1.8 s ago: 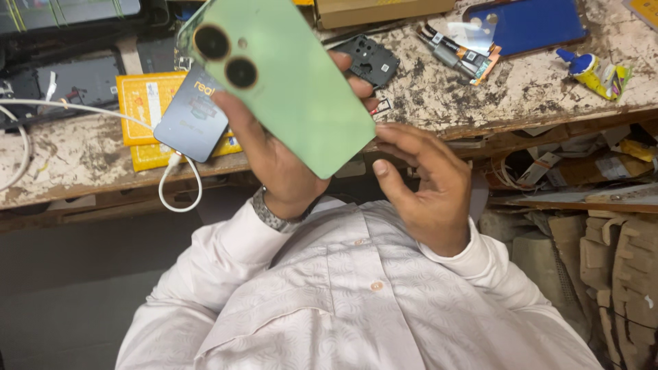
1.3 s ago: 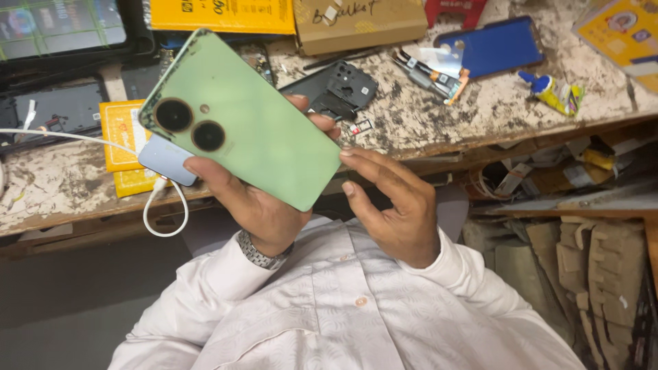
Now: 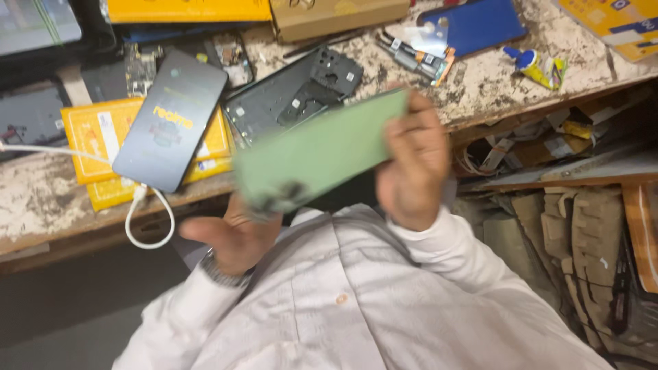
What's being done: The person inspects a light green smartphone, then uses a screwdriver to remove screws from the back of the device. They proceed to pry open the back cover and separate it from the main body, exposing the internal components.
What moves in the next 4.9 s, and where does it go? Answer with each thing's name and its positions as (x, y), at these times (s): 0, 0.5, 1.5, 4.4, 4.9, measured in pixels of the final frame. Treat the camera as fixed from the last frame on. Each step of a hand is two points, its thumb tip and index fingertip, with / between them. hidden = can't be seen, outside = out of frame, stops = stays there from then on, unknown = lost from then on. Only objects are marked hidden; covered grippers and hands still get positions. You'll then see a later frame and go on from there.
light green smartphone: (321, 151) (263, 198) (261, 191) hidden hidden
left hand: (177, 220)/(291, 144) (201, 170)/(293, 157) (188, 179)/(287, 150) unknown
right hand: (393, 126)/(400, 92) (358, 177)/(350, 167) (484, 273)/(500, 269) (423, 49)/(418, 52) (440, 54)/(440, 43)

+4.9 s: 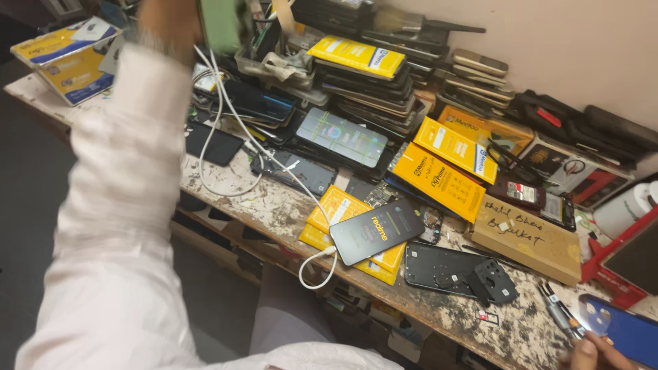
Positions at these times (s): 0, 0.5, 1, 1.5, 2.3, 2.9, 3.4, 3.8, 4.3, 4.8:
light green smartphone: (220, 23) (447, 288) (442, 309) (442, 303) (442, 302) (439, 305) (437, 307) (437, 303) (439, 308) (442, 302)
thin flat pry tool: hidden (492, 337) (502, 305) (488, 313) (485, 316) (499, 341) (496, 338) (496, 333) (491, 325) (486, 320)
left hand: (261, 4)/outside (457, 293)/(488, 279) (436, 263)/(479, 285) (432, 269)/(471, 275) (429, 272)/(468, 277) (419, 259)/(475, 292) (419, 257)/(470, 299) (421, 244)/(469, 294) (427, 251)/(466, 300) (435, 242)/(473, 290)
right hand: (595, 316)/(598, 308) (492, 317)/(506, 286) (508, 302)/(508, 304) (493, 301)/(493, 298) (488, 302)/(488, 301) (488, 306)/(495, 304) (484, 307)/(489, 302) (487, 304)/(479, 307) (488, 311)/(486, 313) (491, 310)/(489, 315)

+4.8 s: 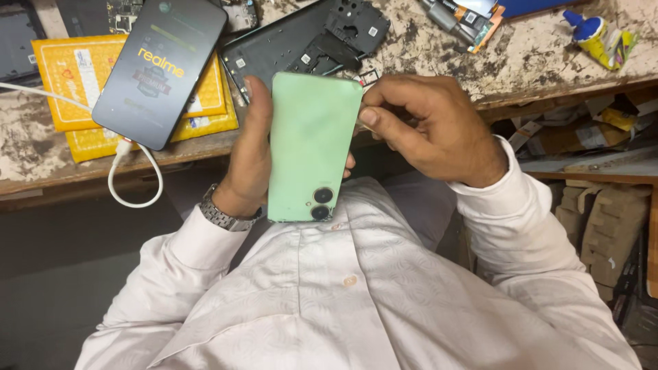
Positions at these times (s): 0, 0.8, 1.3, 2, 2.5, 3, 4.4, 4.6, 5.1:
light green smartphone: (311, 144) (314, 144) (310, 145) (312, 144) (306, 145) (318, 148) (323, 157) (314, 160) (327, 159)
thin flat pry tool: (366, 129) hidden hidden hidden hidden hidden (417, 139) (401, 137) hidden
left hand: (243, 73)/(342, 98) (251, 69)/(345, 103) (252, 67)/(342, 101) (261, 70)/(337, 102) (242, 70)/(344, 109) (257, 79)/(356, 116) (279, 103)/(358, 131) (276, 107)/(351, 132) (281, 108)/(359, 135)
right hand: (364, 115)/(368, 119) (358, 126)/(364, 144) (354, 139)/(359, 154) (354, 151)/(349, 160) (360, 139)/(365, 141) (373, 131)/(373, 128) (385, 131)/(386, 123) (376, 135)/(377, 122) (393, 134)/(392, 124)

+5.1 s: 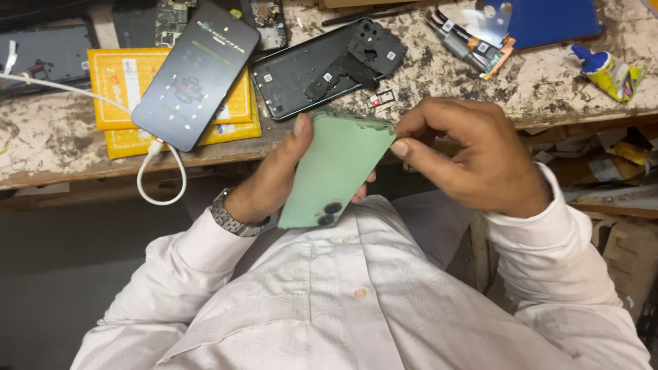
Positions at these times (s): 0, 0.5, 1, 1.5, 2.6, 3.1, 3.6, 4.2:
light green smartphone: (335, 168) (251, 189) (126, 214) (117, 202) (125, 208) (116, 210) stops
left hand: (296, 117)/(367, 146) (176, 170)/(292, 155) outside/(179, 172) outside/(173, 164) outside/(172, 168) outside/(170, 170) stops
right hand: (399, 147)/(398, 137) (367, 118)/(370, 98) (216, 117)/(181, 76) (216, 123)/(191, 88) (219, 163)/(197, 135) (198, 100)/(165, 72) (213, 108)/(185, 91) (222, 123)/(183, 103)

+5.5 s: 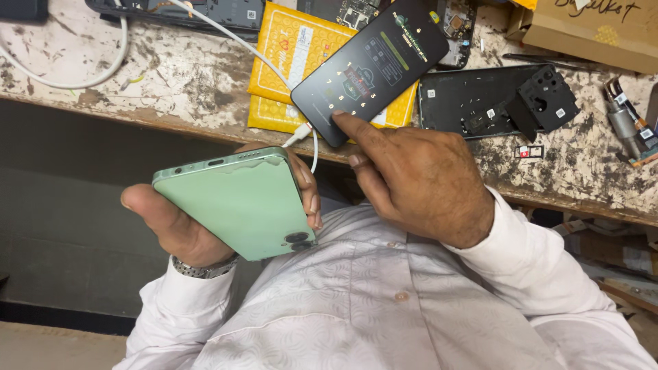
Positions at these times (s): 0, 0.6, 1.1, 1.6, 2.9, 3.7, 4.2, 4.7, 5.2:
light green smartphone: (241, 203) (234, 197) (218, 194) (208, 194) (219, 192) (228, 187) (230, 188) (226, 189) (226, 176)
left hand: (101, 201)/(289, 172) (107, 198)/(282, 159) (90, 195)/(281, 177) (60, 203)/(273, 179) (70, 178)/(272, 185) (97, 158)/(276, 185) (98, 163)/(278, 186) (92, 172)/(277, 185) (71, 168)/(283, 172)
right hand: (359, 163)/(343, 116) (342, 167)/(330, 128) (348, 176)/(332, 127) (343, 178)/(332, 118) (377, 193)/(364, 143) (376, 191)/(367, 129) (378, 187)/(371, 127) (380, 191)/(372, 131) (385, 156)/(379, 107)

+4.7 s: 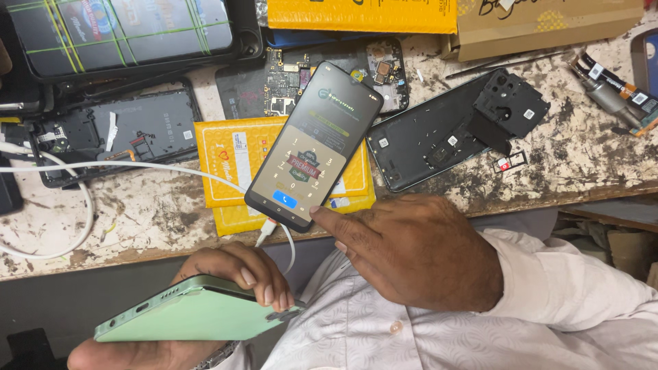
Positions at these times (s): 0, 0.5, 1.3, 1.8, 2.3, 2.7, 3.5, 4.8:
light green smartphone: (195, 313) (193, 300) (202, 307) (207, 305) (221, 302) (454, 260) (467, 257) (471, 271)
left hand: (67, 351)/(249, 286) (54, 351)/(252, 272) (71, 358)/(254, 278) (80, 353)/(256, 275) (95, 335)/(272, 259) (394, 227)/(492, 211) (449, 260)/(488, 191) (459, 281)/(490, 225)
right hand: (353, 259)/(321, 209) (348, 223)/(322, 183) (354, 202)/(326, 160) (339, 199)/(308, 159) (337, 222)/(315, 183) (575, 227)/(576, 197) (541, 243)/(566, 229) (529, 262)/(541, 248)

